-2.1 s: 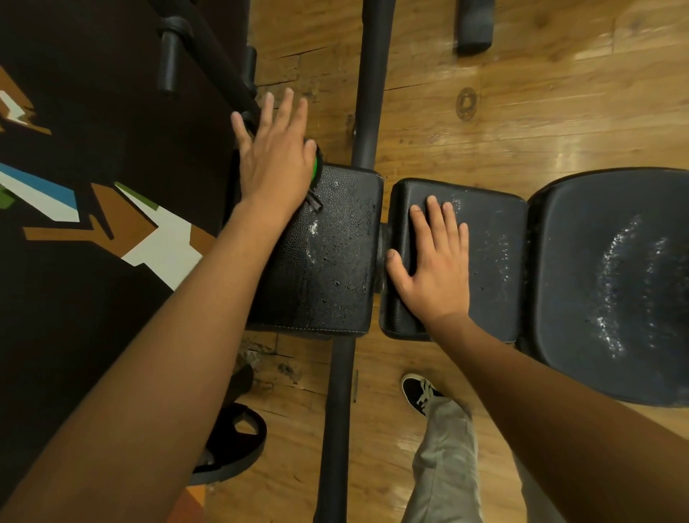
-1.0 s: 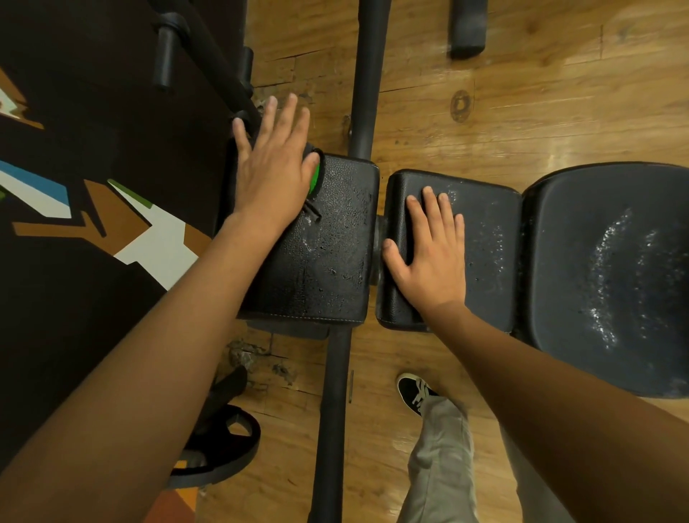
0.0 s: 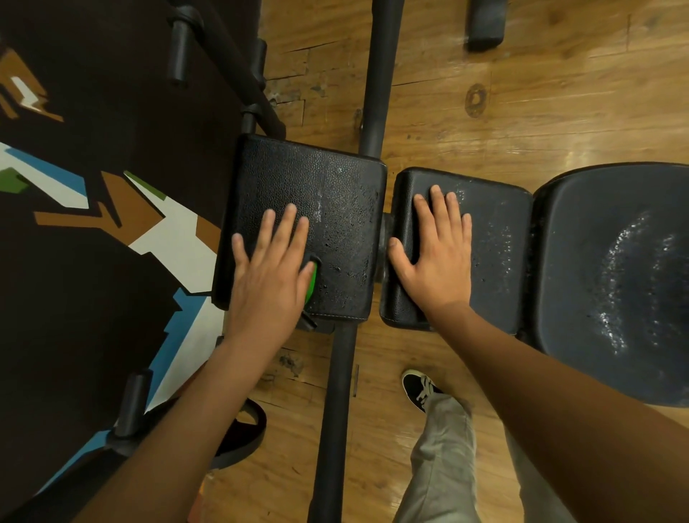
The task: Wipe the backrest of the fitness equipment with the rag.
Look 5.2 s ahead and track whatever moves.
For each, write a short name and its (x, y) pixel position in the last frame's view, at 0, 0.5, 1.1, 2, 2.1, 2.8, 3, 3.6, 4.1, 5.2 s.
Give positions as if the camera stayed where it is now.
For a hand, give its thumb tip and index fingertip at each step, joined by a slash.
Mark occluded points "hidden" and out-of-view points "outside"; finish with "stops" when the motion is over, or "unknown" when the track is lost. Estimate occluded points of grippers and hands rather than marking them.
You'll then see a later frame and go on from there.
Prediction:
green and dark gray rag: (311, 281) (330, 158) (337, 198) (328, 254) (331, 247) (323, 292) (327, 270) (349, 194) (352, 194) (353, 187)
left hand: (307, 263)/(298, 219) (325, 134)/(316, 91) (331, 179)/(322, 133) (318, 231)/(312, 187) (320, 229)/(312, 185) (314, 277)/(311, 233) (316, 254)/(313, 212) (340, 172)/(331, 129) (343, 173)/(331, 130) (343, 163)/(335, 120)

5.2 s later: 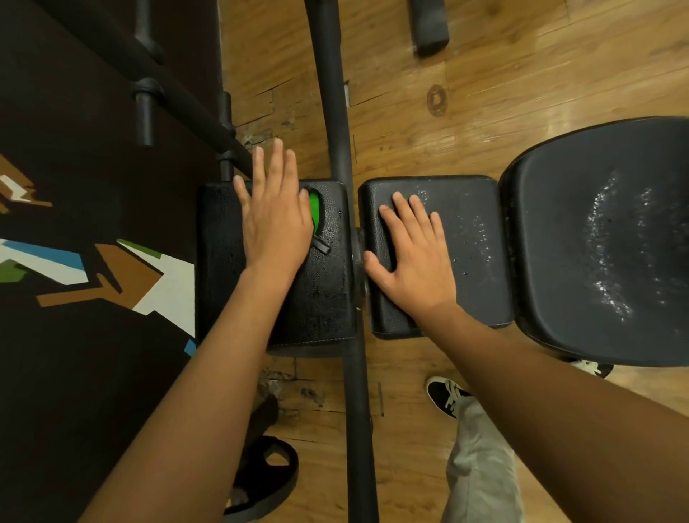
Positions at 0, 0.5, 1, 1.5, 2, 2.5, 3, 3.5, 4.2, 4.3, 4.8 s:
green and dark gray rag: (314, 210) (320, 308) (321, 228) (330, 227) (334, 227) (339, 251) (332, 214) (332, 319) (350, 204) (349, 209) (358, 208)
left hand: (299, 190)/(283, 152) (305, 297)/(290, 255) (305, 211)/(289, 171) (315, 210)/(291, 169) (319, 208)/(300, 168) (324, 231)/(307, 189) (317, 195)/(304, 154) (316, 307)/(305, 268) (337, 180)/(327, 147) (335, 189)/(325, 155) (346, 184)/(334, 151)
right hand: (371, 248)/(387, 205) (371, 249)/(388, 205) (370, 248)/(389, 205) (371, 250)/(387, 205) (371, 250)/(388, 205) (371, 250)/(387, 205) (371, 249)/(387, 205) (372, 250)/(388, 205) (372, 249)/(387, 205) (374, 247)/(386, 206) (444, 263)/(451, 226)

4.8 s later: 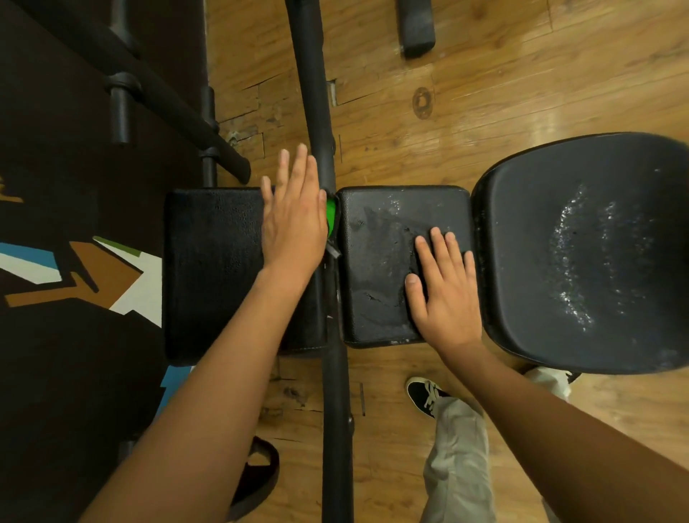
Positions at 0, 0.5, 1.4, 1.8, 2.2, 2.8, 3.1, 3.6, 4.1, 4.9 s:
green and dark gray rag: (331, 217) (332, 237) (330, 205) (333, 317) (337, 298) (355, 214) (356, 261) (364, 286) (370, 302) (378, 201)
left hand: (318, 194)/(306, 159) (318, 216)/(305, 180) (314, 181)/(304, 146) (321, 300)/(309, 259) (324, 282)/(310, 244) (341, 194)/(328, 161) (342, 243)/(331, 208) (352, 266)/(340, 228) (359, 273)/(345, 234) (363, 180)/(343, 147)

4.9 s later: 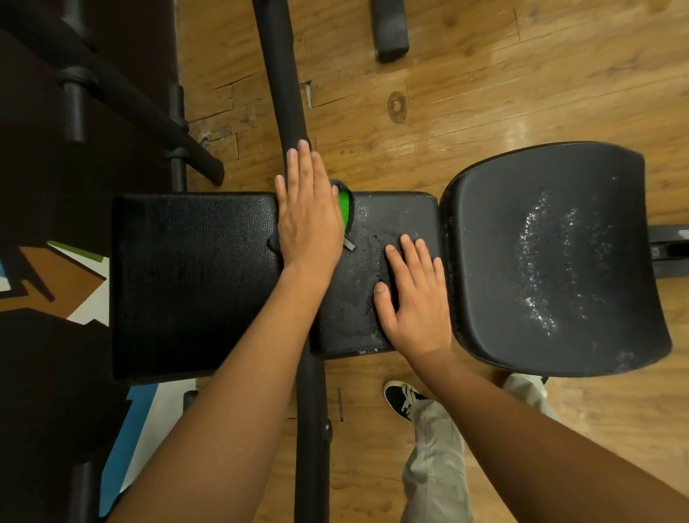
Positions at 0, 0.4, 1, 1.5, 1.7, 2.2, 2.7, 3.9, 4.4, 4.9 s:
green and dark gray rag: (344, 207) (345, 239) (339, 239) (340, 282) (340, 267) (348, 312) (348, 223) (356, 284) (359, 313) (360, 295)
left hand: (328, 185)/(307, 151) (329, 223)/(305, 185) (320, 227)/(300, 187) (323, 269)/(304, 229) (325, 245)/(303, 205) (334, 303)/(320, 253) (334, 199)/(312, 160) (339, 260)/(329, 216) (345, 292)/(336, 244) (347, 280)/(338, 237)

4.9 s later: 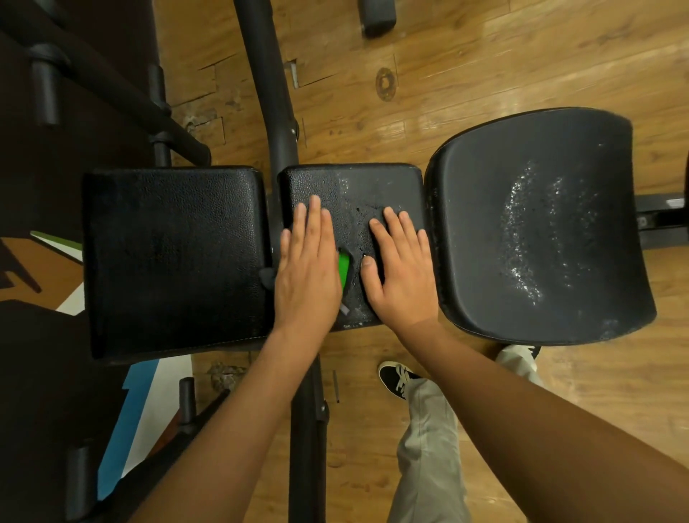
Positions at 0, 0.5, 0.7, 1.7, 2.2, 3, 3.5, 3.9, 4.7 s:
green and dark gray rag: (343, 269) (342, 192) (343, 191) (344, 242) (346, 238) (355, 268) (353, 319) (353, 251) (356, 203)
left hand: (330, 255)/(319, 210) (320, 175)/(310, 128) (322, 177)/(309, 130) (334, 215)/(310, 176) (335, 212)/(317, 171) (343, 253)/(325, 214) (340, 303)/(325, 264) (341, 234)/(324, 196) (345, 185)/(326, 145)
right hand: (371, 255)/(377, 219) (430, 239)/(424, 203) (443, 226)/(459, 188) (439, 232)/(459, 187) stops

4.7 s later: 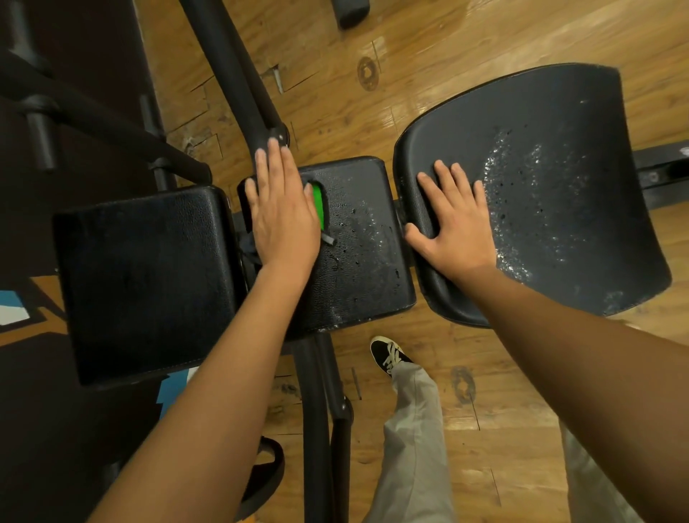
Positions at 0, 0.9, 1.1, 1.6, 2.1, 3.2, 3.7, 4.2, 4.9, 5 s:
green and dark gray rag: (318, 205) (334, 258) (340, 275) (348, 311) (348, 202) (346, 247) (352, 287) (358, 292) (358, 223) (361, 191)
left hand: (302, 188)/(277, 152) (318, 235)/(291, 198) (323, 260)/(300, 223) (333, 293)/(310, 256) (334, 189)/(311, 153) (330, 227)/(310, 189) (340, 265)/(324, 226) (343, 268)/(330, 229) (344, 205)/(332, 167) (347, 170)/(335, 133)

